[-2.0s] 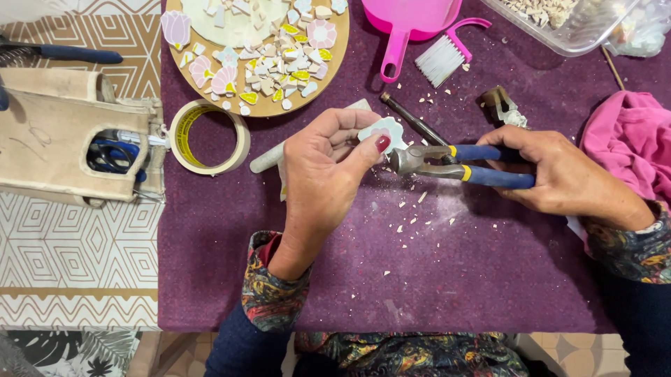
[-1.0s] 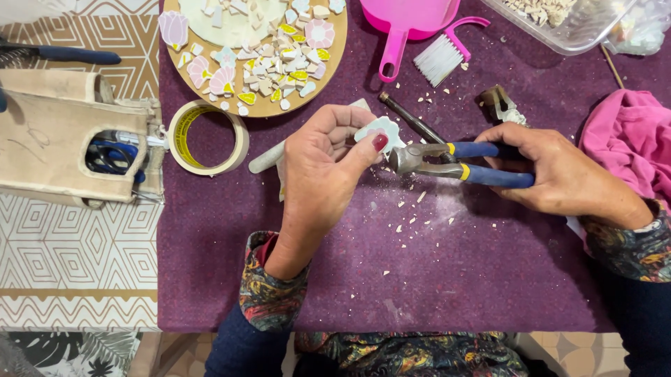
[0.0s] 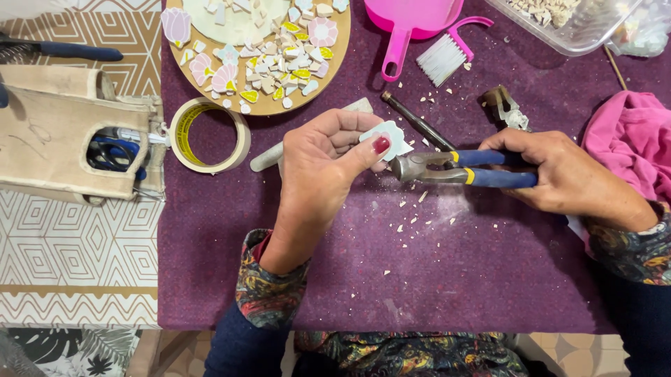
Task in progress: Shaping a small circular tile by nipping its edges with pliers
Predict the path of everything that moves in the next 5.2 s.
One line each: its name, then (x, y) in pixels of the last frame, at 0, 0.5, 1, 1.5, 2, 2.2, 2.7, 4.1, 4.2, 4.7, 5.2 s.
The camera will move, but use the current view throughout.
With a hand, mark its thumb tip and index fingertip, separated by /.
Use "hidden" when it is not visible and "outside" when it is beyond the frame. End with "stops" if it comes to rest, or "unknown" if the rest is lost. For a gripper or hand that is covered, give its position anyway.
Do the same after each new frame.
pale blue and pink flower tile: (383, 138) (375, 131) (379, 134) (379, 137) (380, 136) (379, 133) (381, 135) (400, 157) (411, 151) (469, 146) (397, 123)
tile nippers with blue and yellow handles: (459, 168) (462, 154) (463, 155) (463, 159) (467, 159) (468, 150) (465, 155) (421, 121) (411, 116) (442, 133) (529, 114)
left hand: (388, 143)/(381, 127) (383, 134)/(378, 111) (388, 138)/(383, 110) (387, 139)/(387, 117) (391, 138)/(390, 113) (388, 139)/(385, 110) (389, 140)/(383, 110) (410, 166)/(400, 155) (422, 154)/(415, 147) (475, 152)/(466, 143) (410, 130)/(400, 94)
right hand: (501, 182)/(480, 164) (502, 190)/(479, 147) (501, 189)/(478, 146) (502, 190)/(477, 152) (491, 182)/(484, 166) (494, 179)/(484, 158) (490, 190)/(477, 148) (458, 176)/(439, 132) (446, 171)/(437, 117) (492, 224)/(411, 210) (520, 150)/(524, 141)

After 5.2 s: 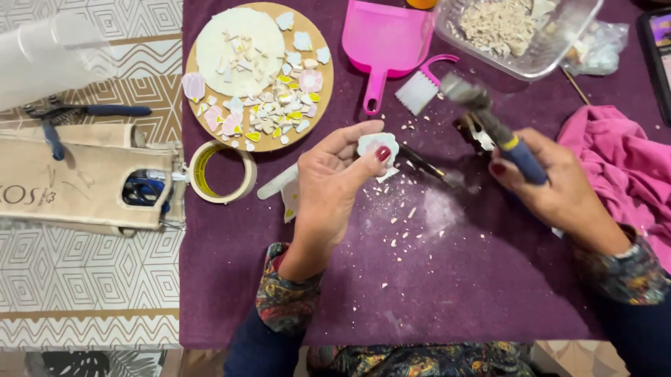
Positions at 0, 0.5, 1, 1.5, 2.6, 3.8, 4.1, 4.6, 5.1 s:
pale blue and pink flower tile: (379, 149) (387, 150) (386, 152) (388, 153) (382, 149) (381, 149) (379, 141) (391, 149) (393, 151)
tile nippers with blue and yellow handles: (501, 136) (458, 177) (458, 177) (459, 180) (460, 172) (461, 175) (473, 160) (461, 172) (461, 172)
left hand: (389, 154)/(380, 123) (394, 155)/(382, 135) (393, 154)/(382, 137) (394, 156)/(383, 138) (390, 150)/(381, 136) (388, 149)/(380, 135) (386, 148)/(379, 117) (392, 153)/(383, 138) (392, 155)/(388, 137)
right hand: (496, 169)/(499, 160) (469, 203)/(469, 175) (470, 206)/(465, 173) (470, 207)/(462, 181) (468, 205)/(467, 178) (476, 206)/(470, 191) (493, 189)/(488, 154) (502, 195)/(487, 153) (494, 195)/(484, 160)

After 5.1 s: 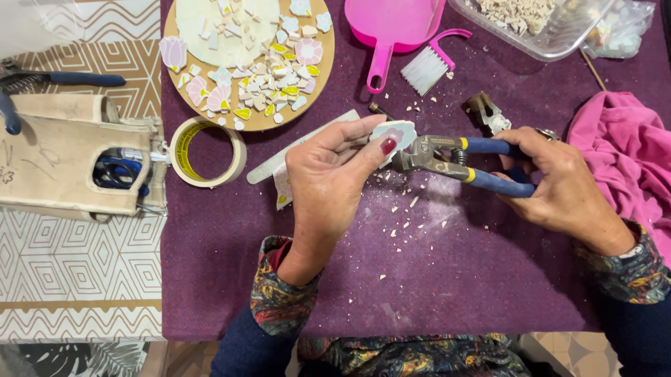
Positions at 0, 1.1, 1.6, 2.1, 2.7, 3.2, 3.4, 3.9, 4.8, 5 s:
pale blue and pink flower tile: (393, 137) (378, 126) (383, 115) (385, 110) (385, 119) (380, 127) (376, 125) (446, 185) (377, 125) (385, 121)
tile nippers with blue and yellow handles: (464, 159) (470, 157) (521, 76) (543, 38) (544, 75) (516, 121) (519, 110) (468, 121) (501, 112) (509, 142)
left hand: (391, 141)/(387, 122) (382, 132)/(366, 115) (385, 128)/(363, 92) (386, 138)/(373, 101) (390, 133)/(367, 102) (386, 128)/(380, 92) (386, 131)/(368, 86) (454, 193)/(446, 183) (385, 125)/(374, 121) (390, 121)/(378, 110)
right hand: (499, 183)/(489, 145) (494, 186)/(503, 167) (564, 115)/(485, 132) (590, 71)/(490, 107) (581, 137)/(505, 137) (479, 200)/(497, 167) (482, 206)/(486, 152) (444, 195)/(458, 149) (484, 161)/(479, 146) (510, 169)/(514, 148)

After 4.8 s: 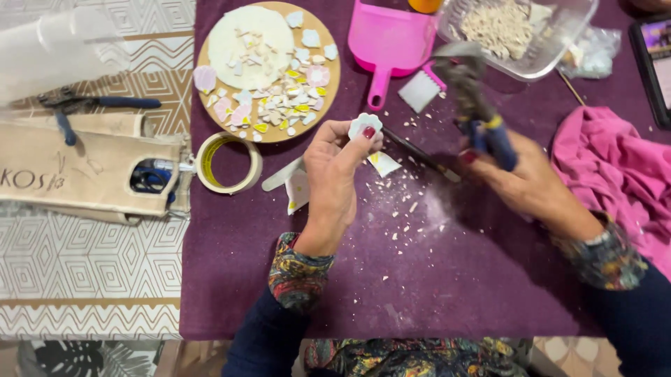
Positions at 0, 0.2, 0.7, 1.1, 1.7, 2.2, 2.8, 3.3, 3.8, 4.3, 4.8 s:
pale blue and pink flower tile: (366, 129) (374, 126) (381, 129) (386, 131) (389, 137) stops
tile nippers with blue and yellow handles: (482, 115) (493, 143) (451, 159) (449, 160) (451, 162) stops
left hand: (372, 128)/(363, 126) (378, 125)/(367, 116) (379, 130)/(374, 117) (385, 135)/(377, 122) (389, 138)/(382, 129) (389, 138)/(383, 128) (389, 139)/(387, 132) (389, 138)/(385, 131) stops
right hand: (469, 161)/(465, 148) (495, 167)/(497, 147) (481, 177)/(474, 139) (472, 176)/(471, 142) (475, 181)/(470, 148) (479, 183)/(468, 150) (487, 181)/(466, 154) (483, 179)/(471, 153) (478, 175)/(470, 156) (488, 178)/(480, 151) (486, 184)/(473, 149)

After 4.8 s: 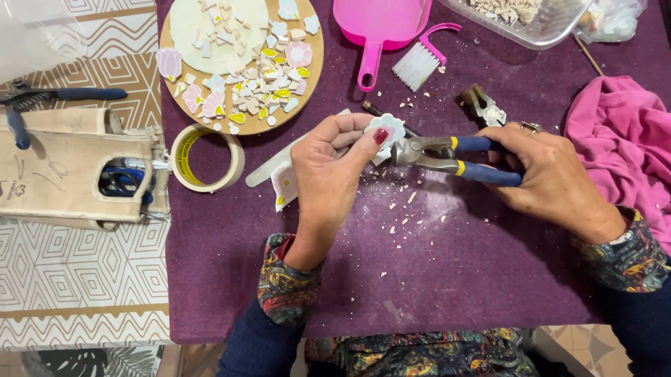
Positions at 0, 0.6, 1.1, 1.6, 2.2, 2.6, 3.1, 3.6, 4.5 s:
right hand: (490, 177)/(477, 139) (482, 175)/(473, 148) (495, 169)/(482, 145) (482, 175)/(477, 142) (487, 177)/(475, 144) (479, 177)/(472, 149) (496, 179)/(470, 153) (487, 166)/(476, 148) (481, 180)/(473, 146)

